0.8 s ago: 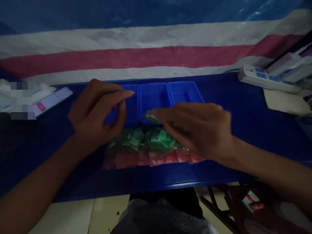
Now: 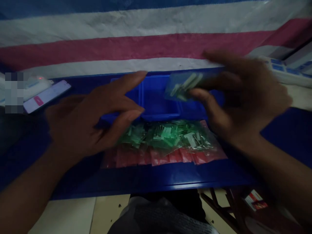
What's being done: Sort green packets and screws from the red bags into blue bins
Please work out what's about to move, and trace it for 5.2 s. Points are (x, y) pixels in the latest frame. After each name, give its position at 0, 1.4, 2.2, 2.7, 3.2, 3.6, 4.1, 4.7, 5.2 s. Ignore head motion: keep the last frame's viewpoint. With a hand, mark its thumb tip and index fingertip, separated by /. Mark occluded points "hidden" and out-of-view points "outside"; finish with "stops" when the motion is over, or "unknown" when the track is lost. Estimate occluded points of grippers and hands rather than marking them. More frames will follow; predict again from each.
green packet of small parts: (183, 86) (177, 129) (184, 114) (163, 116) (166, 112) (169, 114) (193, 92) (190, 88) (186, 101)
left hand: (128, 105)/(138, 79) (142, 115)/(148, 110) (139, 109)/(153, 95) (154, 115)/(158, 114) (153, 114)/(160, 112) (154, 110)/(151, 111) (149, 117)/(163, 100) (149, 109)/(155, 117) (137, 100)/(141, 112)
right hand: (190, 92)/(185, 85) (182, 104)/(180, 107) (189, 109)/(180, 110) (171, 130)/(165, 111) (176, 121)/(184, 85) (183, 118)/(179, 97) (196, 100)/(205, 79) (195, 90)/(208, 83) (184, 96)/(183, 93)

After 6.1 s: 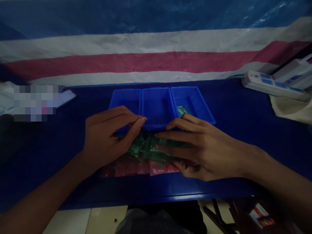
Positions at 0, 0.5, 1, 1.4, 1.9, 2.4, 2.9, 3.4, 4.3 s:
green packet of small parts: (160, 147) (161, 133) (162, 125) (191, 94) (184, 109) (182, 106) (182, 106) (182, 106) hidden
green packet of small parts: hidden hidden hidden (164, 148) (164, 148) (163, 149) (173, 141) (162, 125) (188, 111)
left hand: (144, 117)/(148, 124) (155, 125)/(166, 123) (156, 127)/(153, 101) (137, 105)/(139, 93) (140, 108)/(143, 101) (143, 114)/(145, 100) (154, 137)/(171, 135) (154, 128)/(152, 112) (141, 113)/(147, 100)
right hand: (172, 154)/(159, 149) (176, 125)/(176, 109) (172, 136)/(161, 123) (196, 87)/(196, 77) (182, 106)/(181, 109) (168, 158)/(159, 153) (171, 128)/(175, 127) (174, 144)/(172, 114) (194, 104)/(185, 103)

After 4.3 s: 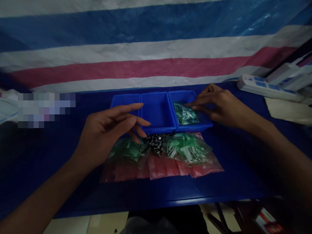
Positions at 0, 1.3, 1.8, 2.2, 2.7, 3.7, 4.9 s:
green packet of small parts: (186, 114) (178, 108) (178, 108) (178, 108) (178, 108) hidden hidden
green packet of small parts: (176, 147) (174, 135) (161, 131) (156, 127) (162, 141) (183, 113) (182, 111)
green packet of small parts: hidden hidden hidden hidden hidden (189, 151) (165, 142)
left hand: (140, 118)/(145, 105) (149, 132)/(160, 126) (148, 130)/(152, 120) (143, 128)/(151, 127) (152, 136)/(153, 132) (141, 119)/(140, 123) (154, 134)/(153, 135)
right hand: (191, 108)/(183, 107) (182, 123)/(170, 126) (172, 130)/(174, 128) (178, 129)/(168, 123) (181, 147)/(174, 137) (196, 116)/(185, 119) (172, 131)/(168, 127)

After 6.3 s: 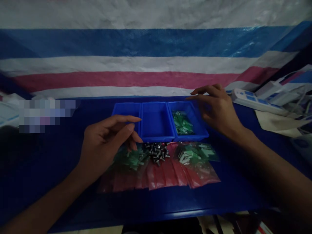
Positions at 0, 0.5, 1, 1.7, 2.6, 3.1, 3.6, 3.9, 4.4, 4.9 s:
green packet of small parts: (206, 151) (206, 151) (210, 154) (154, 133) (189, 124) (184, 123) stops
green packet of small parts: (188, 156) (188, 156) (188, 156) (188, 156) (188, 156) (188, 156) (187, 149) (165, 145) (157, 144) (189, 111)
left hand: (137, 124)/(140, 122) (137, 125)/(142, 123) (144, 137)/(155, 128) (143, 134)/(143, 140) (145, 128)/(147, 140) (148, 128)/(148, 143) (145, 129)/(148, 139) (148, 145)/(169, 130) (157, 145)/(154, 125) (143, 124)/(141, 111)
right hand: (195, 103)/(184, 103) (206, 129)/(197, 130) (227, 150)/(204, 140) (172, 133)/(153, 133) (190, 114)/(187, 117) (180, 127)/(177, 123) (190, 148)/(173, 147) (178, 140)/(170, 122) (173, 149)/(162, 148) (195, 106)/(192, 108)

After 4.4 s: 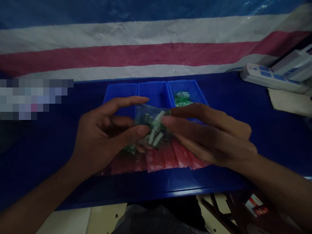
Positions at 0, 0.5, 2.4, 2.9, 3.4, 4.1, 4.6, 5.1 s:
green packet of small parts: (153, 127) (190, 89) hidden hidden hidden hidden hidden hidden
green packet of small parts: (202, 141) (202, 141) (156, 122) (168, 110) (158, 119) (202, 62) (183, 106) (183, 106)
left hand: (151, 127)/(147, 103) (132, 102)/(132, 88) (138, 113)/(137, 115) (144, 122)/(146, 99) (159, 133)/(154, 118) (126, 107)/(133, 109) (122, 105)/(127, 108) (121, 99)/(125, 101)
right hand: (171, 131)/(157, 129) (199, 80)/(194, 84) (167, 131)/(160, 105) (181, 116)/(180, 105) (168, 135)/(156, 127) (205, 64)/(207, 63) (178, 86)/(173, 87) (146, 135)/(140, 132)

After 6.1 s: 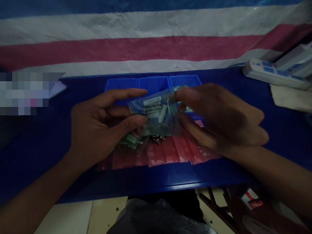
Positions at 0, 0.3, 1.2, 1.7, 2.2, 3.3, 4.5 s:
green packet of small parts: (155, 114) (170, 99) (196, 92) (197, 93) (186, 99) stops
green packet of small parts: (133, 140) (133, 140) (133, 140) (133, 140) (133, 140) (156, 116) (165, 120)
left hand: (150, 116)/(145, 92) (144, 109)/(148, 87) (132, 109)/(142, 71) (131, 107)/(141, 93) (127, 101)/(137, 96) (147, 113)/(151, 117) (143, 122)/(164, 109)
right hand: (174, 114)/(162, 111) (182, 104)/(178, 103) (211, 78)/(201, 80) (200, 78)/(197, 83) (189, 97)/(180, 101) (167, 118)/(162, 106) (176, 109)/(173, 109)

